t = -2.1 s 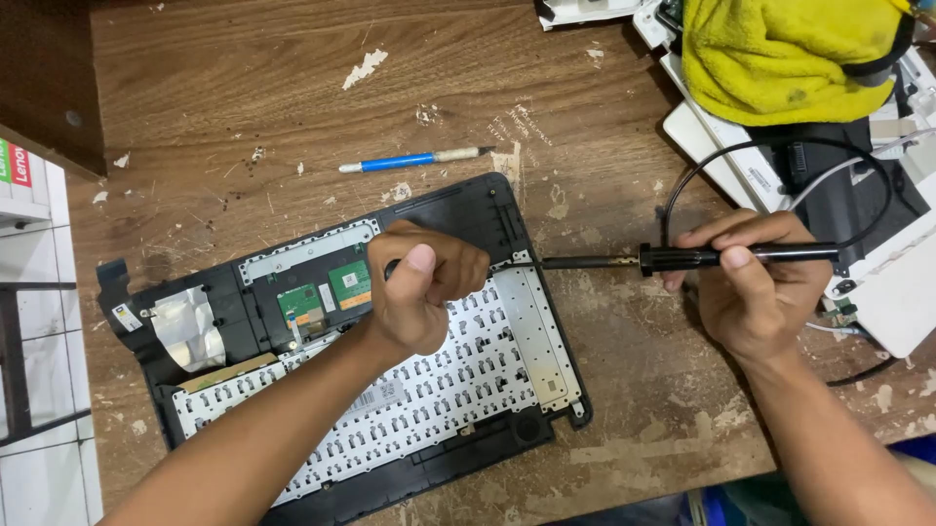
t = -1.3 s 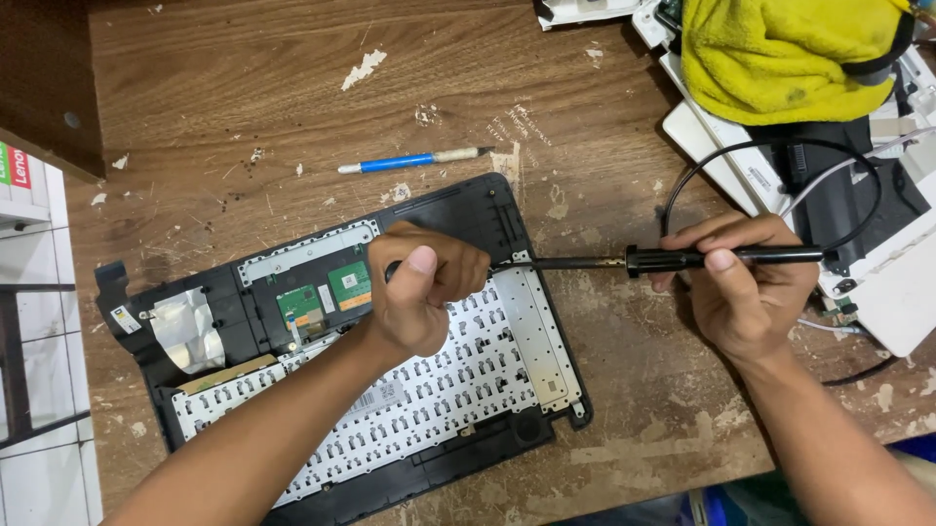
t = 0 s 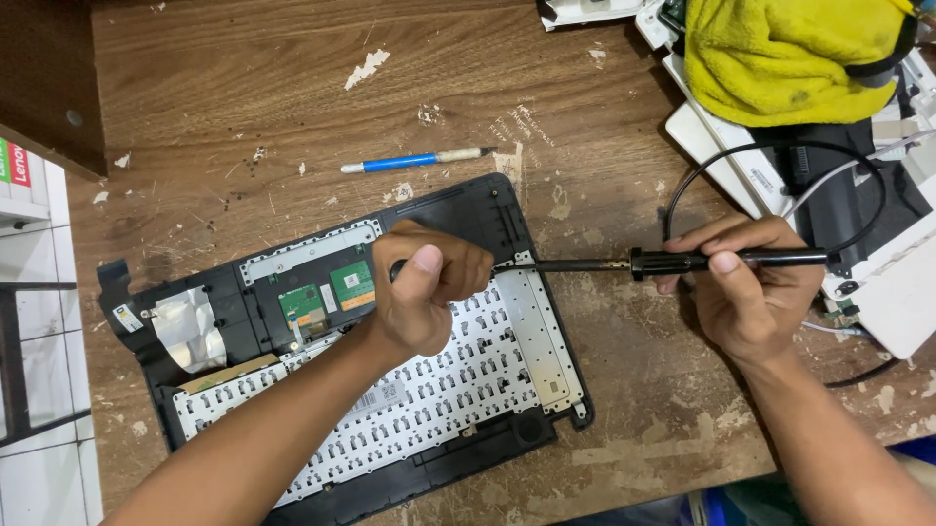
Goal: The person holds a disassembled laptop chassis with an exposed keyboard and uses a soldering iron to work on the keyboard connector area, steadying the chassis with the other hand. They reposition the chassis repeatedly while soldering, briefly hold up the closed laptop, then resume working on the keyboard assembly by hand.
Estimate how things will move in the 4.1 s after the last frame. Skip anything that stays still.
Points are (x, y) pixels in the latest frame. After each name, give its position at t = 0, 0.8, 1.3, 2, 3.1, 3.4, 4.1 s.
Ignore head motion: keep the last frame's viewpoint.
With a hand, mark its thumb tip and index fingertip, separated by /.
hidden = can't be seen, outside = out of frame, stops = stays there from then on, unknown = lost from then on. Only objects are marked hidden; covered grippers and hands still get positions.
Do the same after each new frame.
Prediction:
black soldering iron: (657, 263) (658, 262) (656, 261) (674, 259) (694, 249) (668, 251) (419, 168)
orange and black screwdriver: (429, 272) (430, 270) (430, 270) (430, 270) (398, 340) (374, 456) (421, 429)
left hand: (438, 247)/(431, 303) (437, 247)/(433, 304) (441, 246)/(432, 305) (438, 247)/(431, 304) (414, 330)/(411, 368) (403, 473)/(394, 476) (492, 500)/(446, 461)
right hand: (715, 259)/(711, 262) (717, 259)/(713, 260) (714, 255)/(708, 256) (732, 250)/(726, 252) (755, 245)/(752, 241) (735, 249)/(732, 244) (471, 151)/(469, 148)

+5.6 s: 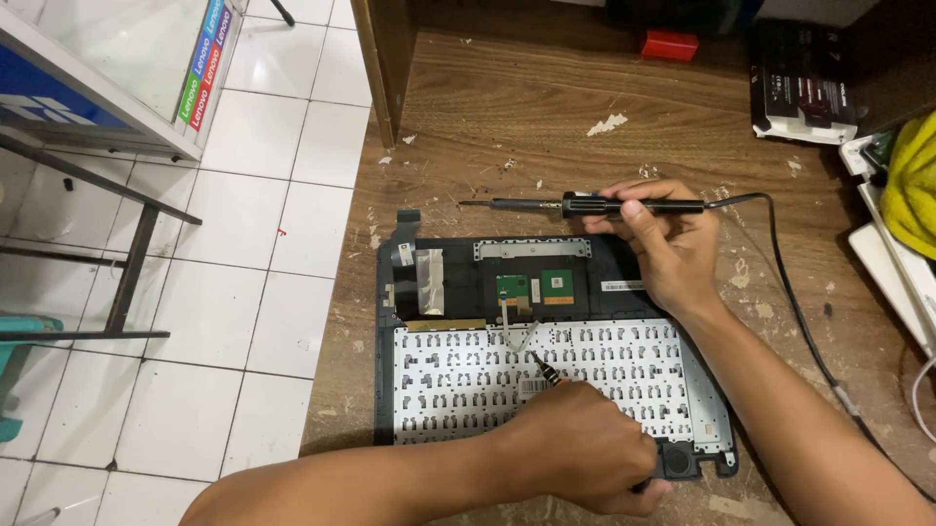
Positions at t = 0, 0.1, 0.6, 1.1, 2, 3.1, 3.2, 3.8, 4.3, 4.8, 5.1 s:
black soldering iron: (584, 206) (588, 204) (760, 267) outside (900, 502) (897, 484) (895, 483) (895, 486) (891, 484) (873, 477) (870, 473)
orange and black screwdriver: (588, 416) (587, 415) (620, 450) (739, 492) (722, 461) (740, 441) (738, 443) (746, 455) (741, 451) (729, 442) (726, 439)
left hand: (664, 486)/(591, 470) (664, 483)/(593, 467) (677, 516)/(629, 487) (766, 487)/(693, 499) (746, 442)/(686, 462) (770, 418)/(708, 440) (770, 424)/(708, 444) (777, 437)/(708, 458) (774, 435)/(703, 451) (754, 419)/(694, 445) (749, 418)/(690, 446)
right hand: (626, 206)/(621, 198) (630, 205)/(625, 197) (830, 270)/(822, 265) outside outside outside outside outside outside outside outside

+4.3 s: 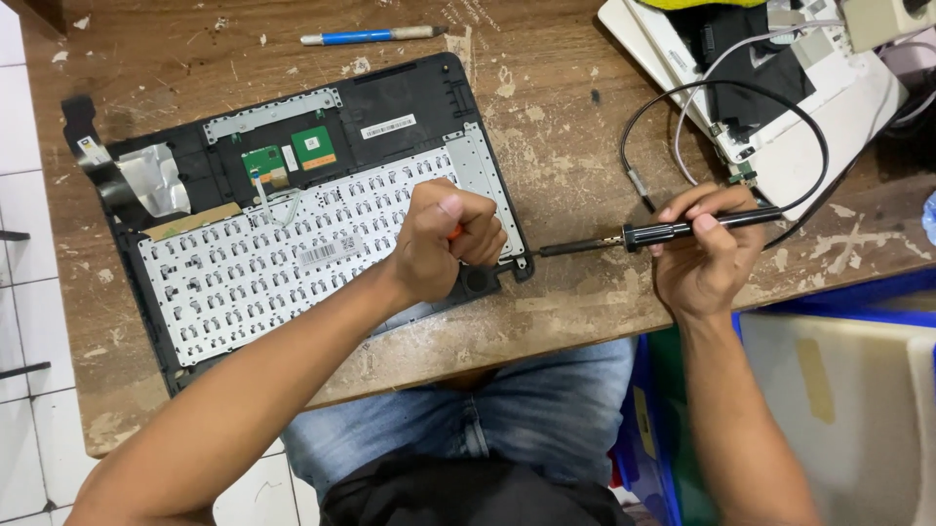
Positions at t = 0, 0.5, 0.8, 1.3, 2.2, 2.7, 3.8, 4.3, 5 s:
black soldering iron: (645, 235) (639, 237) (638, 235) (637, 227) (646, 224) (647, 223) (586, 140) (336, 66) (286, 46)
orange and black screwdriver: (461, 235) (460, 234) (459, 233) (468, 233) (474, 231) (467, 234) (328, 289) (301, 310) (352, 277)
left hand: (466, 203)/(445, 252) (459, 198)/(443, 251) (458, 200)/(443, 254) (476, 200)/(452, 253) (481, 195)/(459, 251) (474, 200)/(452, 255) (352, 299)/(343, 313) (335, 339)/(324, 334) (391, 330)/(374, 326)
right hand: (699, 217)/(693, 219) (696, 217)/(693, 220) (693, 217)/(692, 217) (688, 204)/(687, 207) (700, 202)/(699, 203) (704, 200)/(703, 203) (652, 131)/(651, 128) (381, 55)/(385, 47) (322, 30)/(328, 25)

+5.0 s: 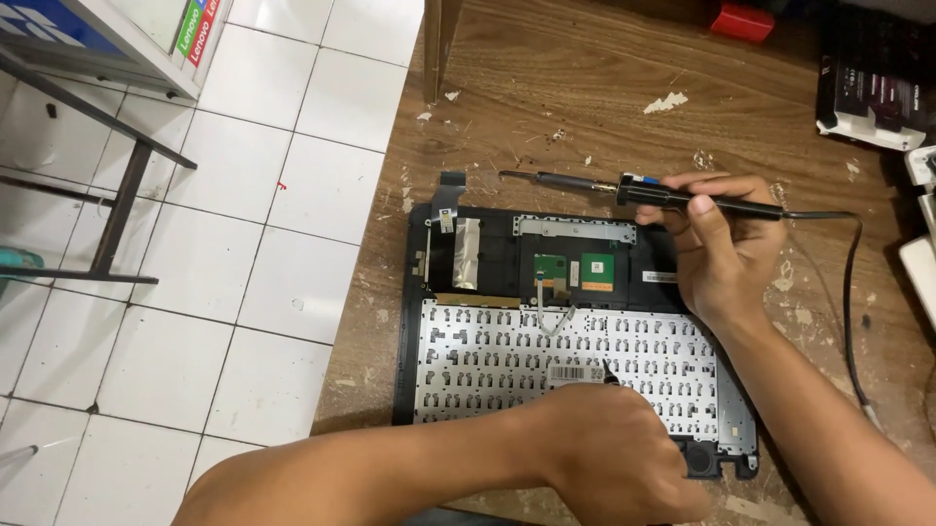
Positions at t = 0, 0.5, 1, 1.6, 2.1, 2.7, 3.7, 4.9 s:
black soldering iron: (641, 193) (682, 206) (924, 434) (930, 515) (902, 501) (892, 492) (900, 491) (890, 483)
orange and black screwdriver: (632, 432) (636, 454) (686, 475) (797, 441) (796, 419) stops
left hand: outside/(639, 493) outside/(631, 489) (743, 513)/(647, 483) (831, 415)/(767, 449) (831, 397)/(761, 423) stops
right hand: (695, 201)/(695, 195) (743, 215)/(744, 209) outside outside outside outside outside outside

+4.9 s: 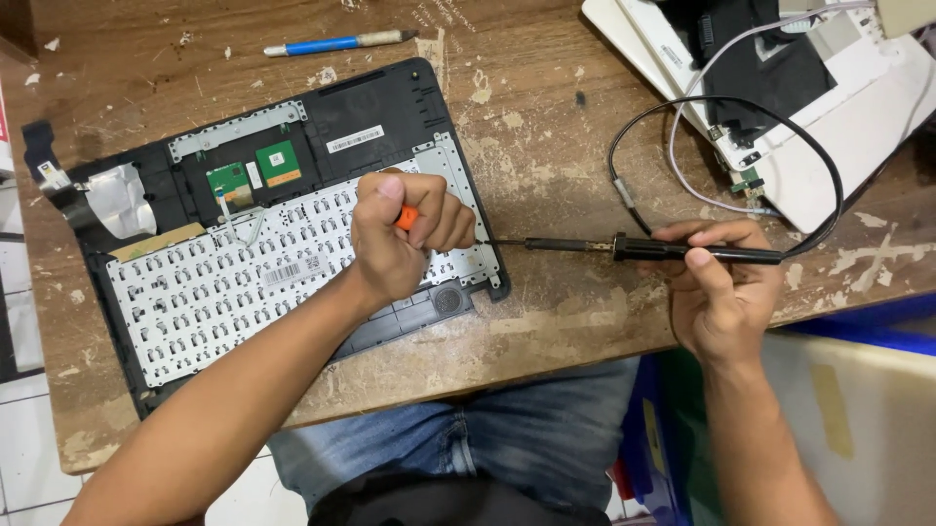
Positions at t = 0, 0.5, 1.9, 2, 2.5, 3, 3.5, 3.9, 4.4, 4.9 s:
black soldering iron: (635, 248) (634, 246) (636, 249) (637, 250) (640, 249) (637, 251) (638, 252) (636, 247) (639, 250) (669, 250)
right hand: (695, 252)/(698, 246) (693, 250)/(696, 242) (692, 247)/(699, 244) (693, 247)/(699, 244) (699, 248)/(707, 245) (698, 249)/(704, 245) (697, 250)/(704, 247) (696, 242)/(704, 238) (699, 243)/(700, 240) (739, 248)/(744, 244)

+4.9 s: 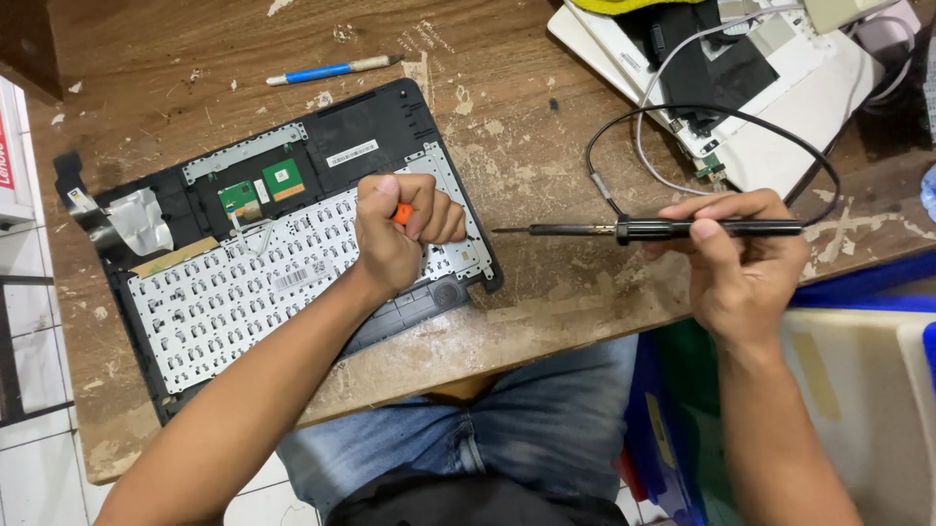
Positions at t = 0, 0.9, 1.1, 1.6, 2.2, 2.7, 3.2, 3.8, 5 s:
black soldering iron: (641, 229) (687, 80) (552, 38) (321, 39) (273, 45) (267, 47) (277, 32) (579, 133) (594, 158)
orange and black screwdriver: (409, 215) (397, 223) (323, 250) (213, 282) hidden hidden hidden (278, 199) (380, 146)
left hand: (395, 175)/(410, 234) (387, 183)/(399, 251) (319, 211)/(329, 278) (215, 269)/(226, 312) (371, 341)/(387, 350) (350, 337)/(381, 350) (269, 313)/(316, 335) (226, 182)/(271, 239) (360, 111)/(380, 177)
right hand: (700, 220)/(705, 218) (768, 91)/(787, 93) (630, 29)/(644, 23) (356, 8)/(371, 2) (299, 21)/(313, 18) (295, 21)/(306, 20) (309, 8)/(323, 6) (636, 115)/(646, 116) (648, 135)/(653, 131)

